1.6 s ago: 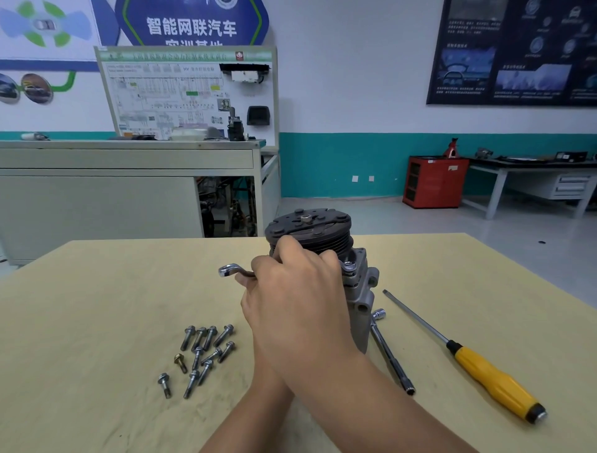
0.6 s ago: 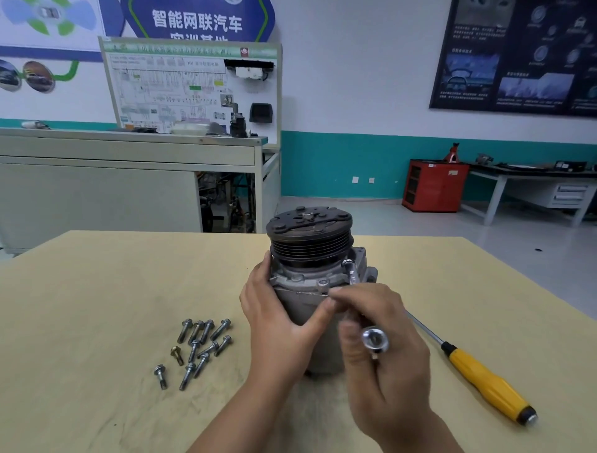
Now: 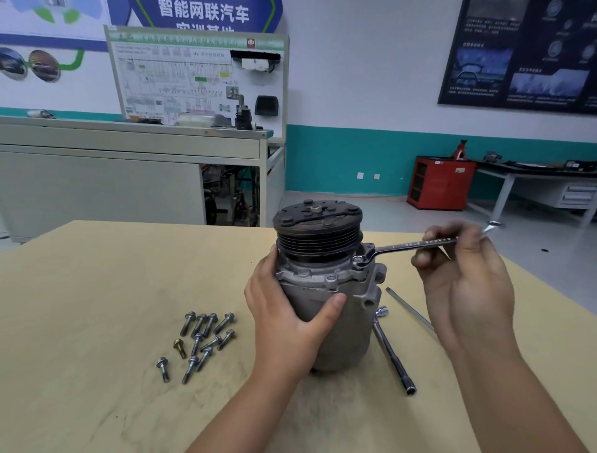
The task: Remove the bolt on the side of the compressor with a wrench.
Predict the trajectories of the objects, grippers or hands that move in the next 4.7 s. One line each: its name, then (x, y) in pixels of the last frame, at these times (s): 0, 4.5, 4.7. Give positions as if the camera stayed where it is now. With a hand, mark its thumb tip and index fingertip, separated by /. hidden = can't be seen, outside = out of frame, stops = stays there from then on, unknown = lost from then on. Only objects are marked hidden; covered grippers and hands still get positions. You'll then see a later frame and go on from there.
silver offset ring wrench: (424, 244) (357, 312) (398, 292)
left hand: (344, 298)/(289, 244) (339, 295)/(277, 245) (342, 297)/(283, 240)
right hand: (466, 224)/(442, 231) (347, 302)/(336, 279) (399, 288)/(369, 275)

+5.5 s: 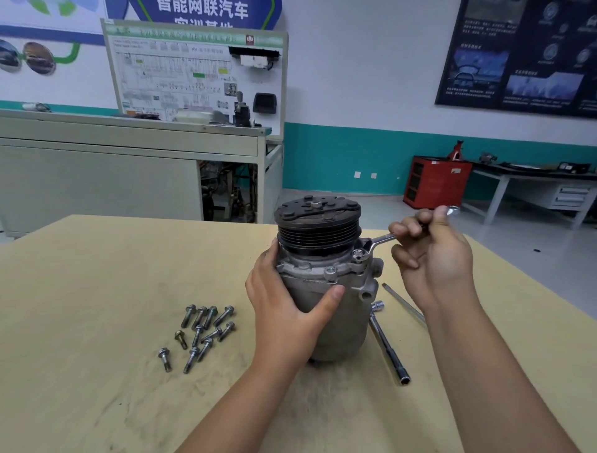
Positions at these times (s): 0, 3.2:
silver offset ring wrench: (401, 234) (418, 261)
right hand: (439, 207)/(419, 219) (465, 253)/(407, 285)

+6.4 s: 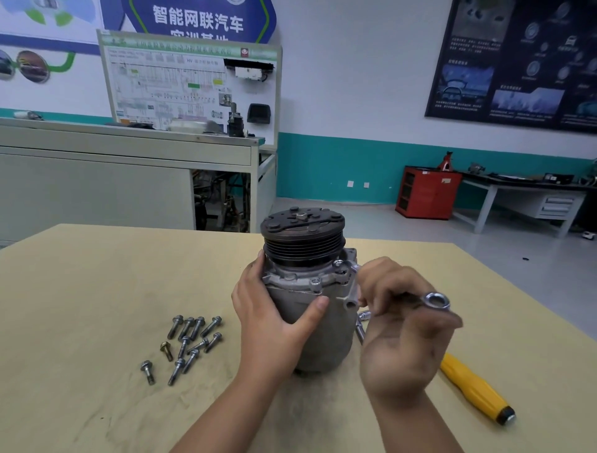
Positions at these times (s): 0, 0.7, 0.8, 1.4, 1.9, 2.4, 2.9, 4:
silver offset ring wrench: (392, 285) (386, 243) (376, 242) (420, 279) (411, 283) (394, 295) (393, 301) (387, 297)
metal compressor with black pulley: (308, 288) (311, 288) (310, 287) (365, 291) (362, 286) (345, 292) (338, 294) (324, 289)
silver flange bolt: (339, 263) (343, 265) (341, 265) (413, 304) (400, 309) (363, 317) (343, 319) (343, 319)
left hand: (324, 301)/(271, 247) (326, 302)/(273, 250) (325, 301)/(274, 250) (366, 319)/(341, 264) (390, 332)/(333, 263) (343, 312)/(301, 250) (321, 312)/(293, 252) (277, 293)/(279, 260)
right hand: (435, 281)/(369, 306) (449, 209)/(418, 234) (429, 203)/(407, 227) (434, 224)/(424, 242) (439, 229)/(425, 250) (451, 253)/(425, 271) (450, 285)/(434, 296) (426, 263)/(405, 271)

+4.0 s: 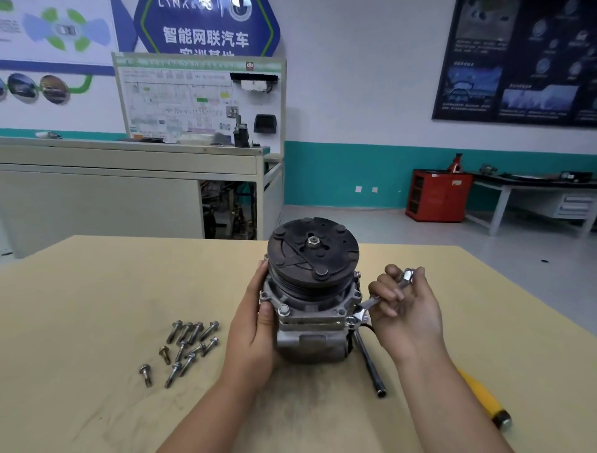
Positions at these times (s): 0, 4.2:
silver offset ring wrench: (378, 299) (231, 308)
right hand: (417, 265)/(394, 273) (139, 302)/(173, 312)

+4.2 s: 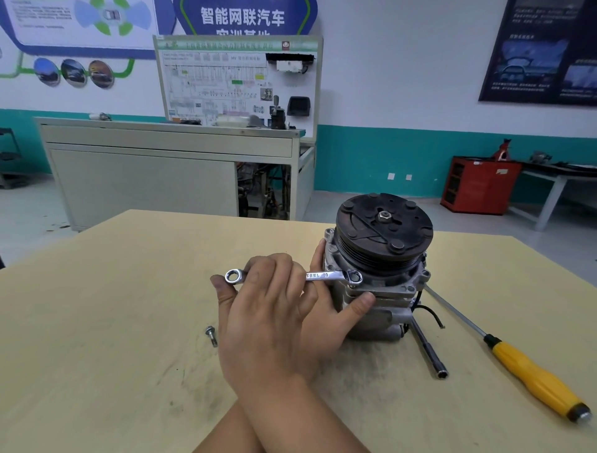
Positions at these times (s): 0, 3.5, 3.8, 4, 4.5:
silver offset ring wrench: (303, 276) hidden (359, 350) (361, 352) (392, 341)

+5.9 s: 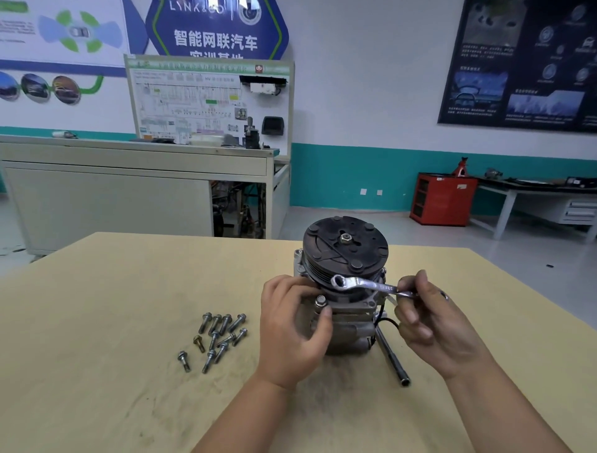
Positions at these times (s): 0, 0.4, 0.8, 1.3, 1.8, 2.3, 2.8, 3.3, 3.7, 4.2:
silver offset ring wrench: (387, 289) (427, 298) (429, 297) (437, 299) (450, 297) (449, 297) (427, 317) (417, 322) (412, 336) (411, 340)
silver flange bolt: (320, 302) (319, 299) (295, 282) (237, 308) (191, 330) hidden hidden hidden hidden hidden
left hand: (325, 300)/(319, 292) (320, 296)/(315, 296) (297, 283)/(297, 278) (217, 284)/(221, 286) (202, 321)/(200, 325) (205, 337)/(201, 337) (201, 336)/(192, 332) (206, 334)/(195, 320) (208, 335)/(205, 328) (214, 336)/(221, 334)
right hand: (422, 275)/(398, 290) (448, 287)/(438, 303) (449, 292)/(441, 302) (454, 295)/(453, 306) (464, 298)/(468, 308) (467, 297)/(464, 305) (431, 309)/(429, 315) (422, 324)/(426, 325) (418, 333)/(427, 343) (420, 346)/(423, 349)

